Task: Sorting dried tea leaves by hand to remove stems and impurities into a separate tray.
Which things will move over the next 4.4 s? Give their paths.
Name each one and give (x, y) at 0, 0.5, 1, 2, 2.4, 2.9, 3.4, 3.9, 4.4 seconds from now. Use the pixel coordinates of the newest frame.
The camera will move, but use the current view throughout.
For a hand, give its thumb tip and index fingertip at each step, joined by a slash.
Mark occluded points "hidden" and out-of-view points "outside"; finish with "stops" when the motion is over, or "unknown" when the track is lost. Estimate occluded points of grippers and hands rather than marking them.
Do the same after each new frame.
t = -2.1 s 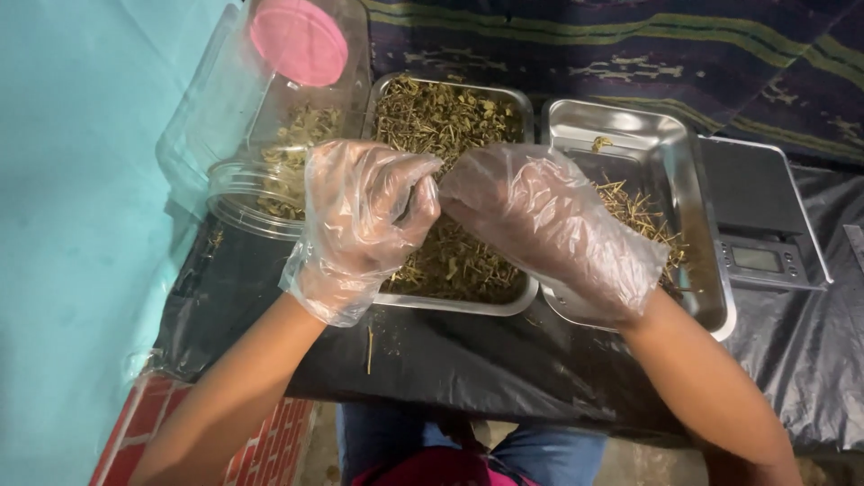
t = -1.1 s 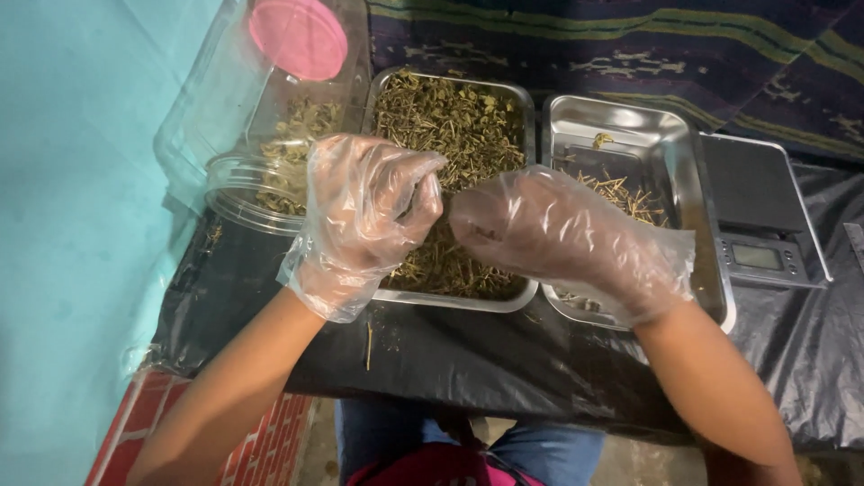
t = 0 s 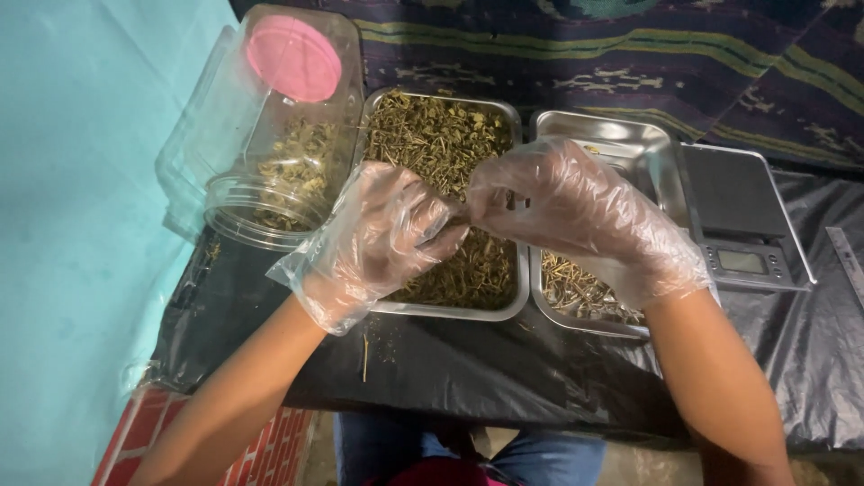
small dried tea leaf: hidden hidden hidden (443, 194) (461, 180) (463, 192) (462, 185) (462, 191) hidden
left hand: (448, 212)/(440, 200) (406, 229)/(406, 249) (262, 206)/(266, 222) (406, 146)/(445, 154) (461, 200)/(463, 166) (454, 195)/(485, 192) (459, 186)/(452, 169) (449, 197)/(455, 190) (267, 224)/(253, 225)
right hand: (476, 206)/(483, 219) (508, 164)/(508, 185) (503, 195)/(523, 227) (456, 201)/(450, 204) (484, 188)/(472, 186) (464, 188)/(462, 181) (471, 185)/(465, 182) (474, 182)/(472, 195) (479, 171)/(485, 193)

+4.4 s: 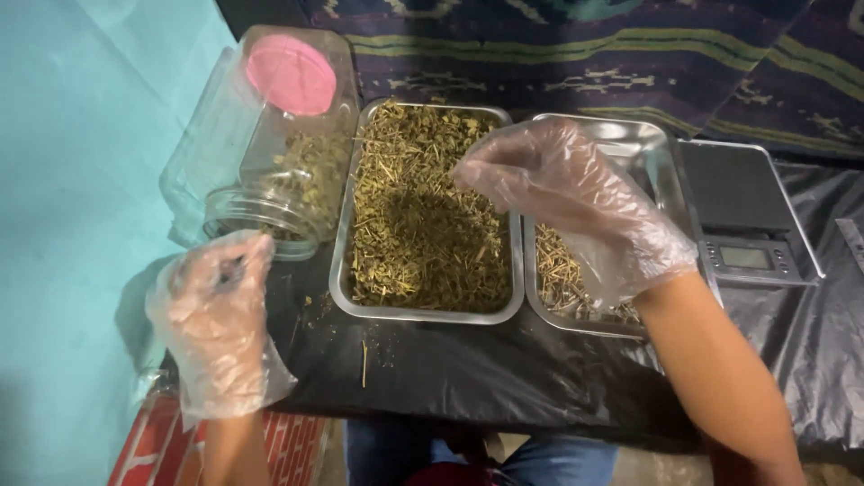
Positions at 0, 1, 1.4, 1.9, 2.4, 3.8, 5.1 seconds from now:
left hand: (264, 234)/(250, 235) (424, 184)/(422, 193) (435, 177)/(431, 198) (443, 211)/(444, 214) (292, 268)/(280, 254) (432, 203)/(439, 202) (413, 279)/(395, 184)
right hand: (457, 176)/(466, 197) (453, 222)/(456, 223) (452, 224)/(468, 217) (449, 230)/(462, 227) (471, 201)/(475, 202) (466, 205)/(466, 202) (455, 201)/(449, 204)

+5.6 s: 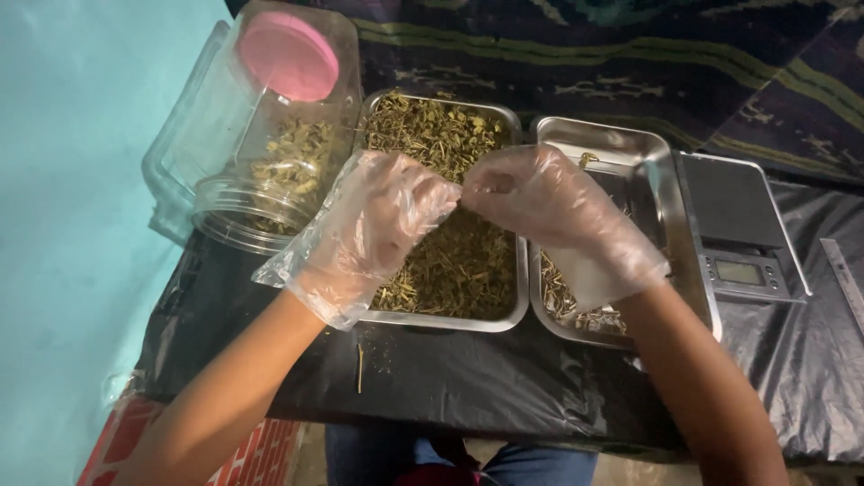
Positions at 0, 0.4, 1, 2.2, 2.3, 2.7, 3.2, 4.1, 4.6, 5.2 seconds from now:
small dried tea leaf: hidden hidden (450, 178) (364, 258) (306, 262) hidden hidden hidden hidden hidden
left hand: (401, 273)/(389, 155) (450, 229)/(438, 176) (430, 188)/(435, 184) (356, 273)/(358, 259) (301, 283)/(300, 260) (283, 226)/(272, 230) (261, 239)/(261, 251) (459, 216)/(457, 206) (459, 223)/(423, 237) (433, 217)/(421, 233)
right hand: (467, 196)/(459, 196) (453, 203)/(458, 196) (454, 181)/(458, 190) (460, 178)/(458, 189) (458, 178)/(457, 191) (450, 191)/(446, 202) (442, 244)/(447, 245) (461, 221)/(461, 226) (630, 160)/(616, 182) (482, 205)/(474, 202)

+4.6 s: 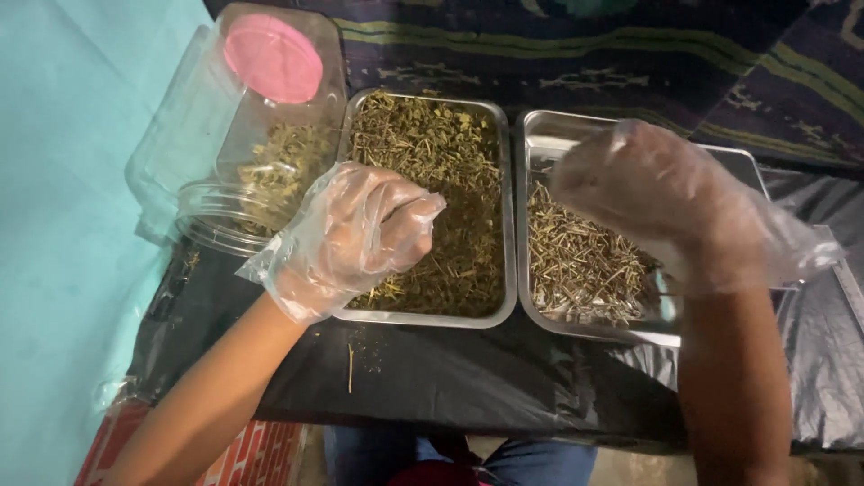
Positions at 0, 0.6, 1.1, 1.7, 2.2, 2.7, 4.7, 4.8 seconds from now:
left hand: (438, 219)/(403, 234) (416, 214)/(404, 230) (419, 208)/(413, 205) (372, 171)/(387, 183) (403, 192)/(414, 196) (427, 203)/(424, 193) stops
right hand: (611, 150)/(599, 173) (464, 201)/(456, 197) (437, 221)/(447, 220) (471, 180)/(487, 174) (452, 182)/(474, 191) (452, 190)/(454, 190) (604, 150)/(617, 146) (579, 170)/(588, 170)

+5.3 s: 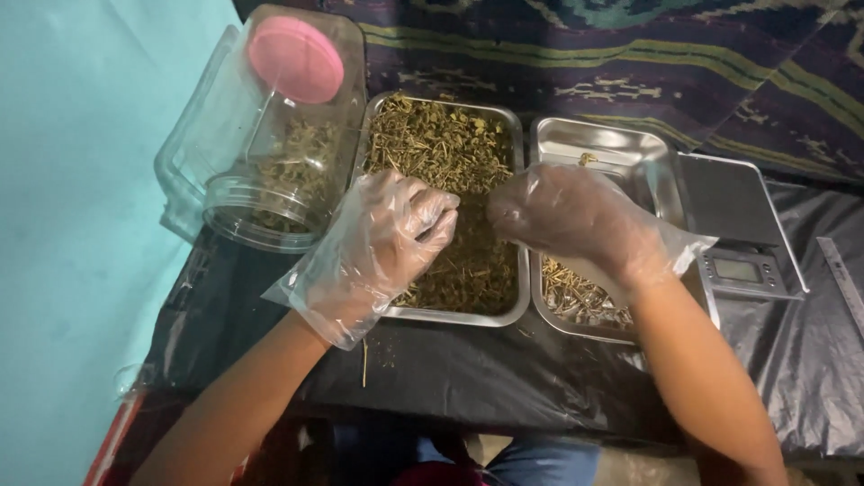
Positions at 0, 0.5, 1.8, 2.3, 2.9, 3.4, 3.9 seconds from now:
left hand: (447, 194)/(446, 193) (464, 217)/(461, 210) (319, 257)/(295, 252) (427, 283)/(426, 273) (465, 218)/(455, 214) (439, 202)/(433, 204) (422, 187)/(435, 189)
right hand: (507, 230)/(538, 234) (483, 217)/(468, 218) (493, 221)/(490, 219) (492, 212)/(487, 205) (506, 207)/(495, 197) (489, 214)/(482, 202) (476, 200)/(487, 208)

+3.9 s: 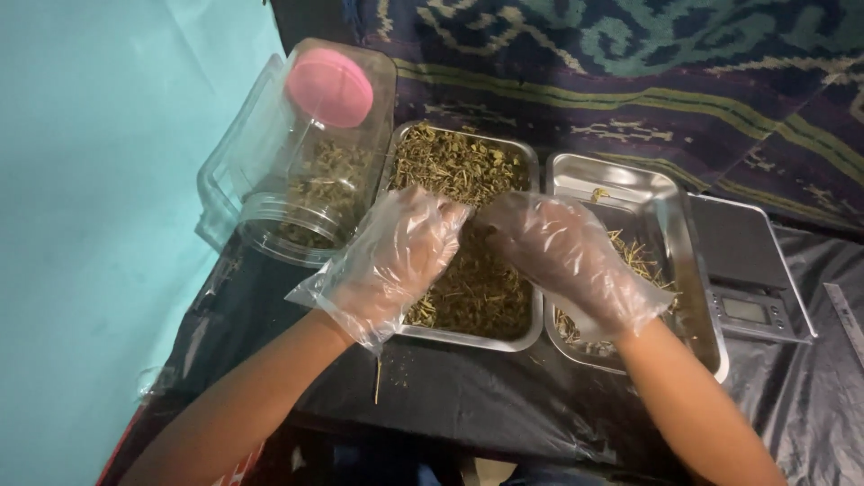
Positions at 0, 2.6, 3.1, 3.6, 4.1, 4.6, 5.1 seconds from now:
left hand: (444, 214)/(456, 216) (417, 198)/(444, 209) (423, 220)/(450, 213) (471, 284)/(472, 246) (446, 262)/(487, 239) (520, 276)/(514, 269) (512, 289)/(521, 273)
right hand: (493, 228)/(502, 236) (498, 288)/(497, 290) (588, 276)/(587, 277) (479, 255)/(484, 234) (537, 244)/(542, 233) (524, 291)/(538, 310) (539, 295)/(543, 281)

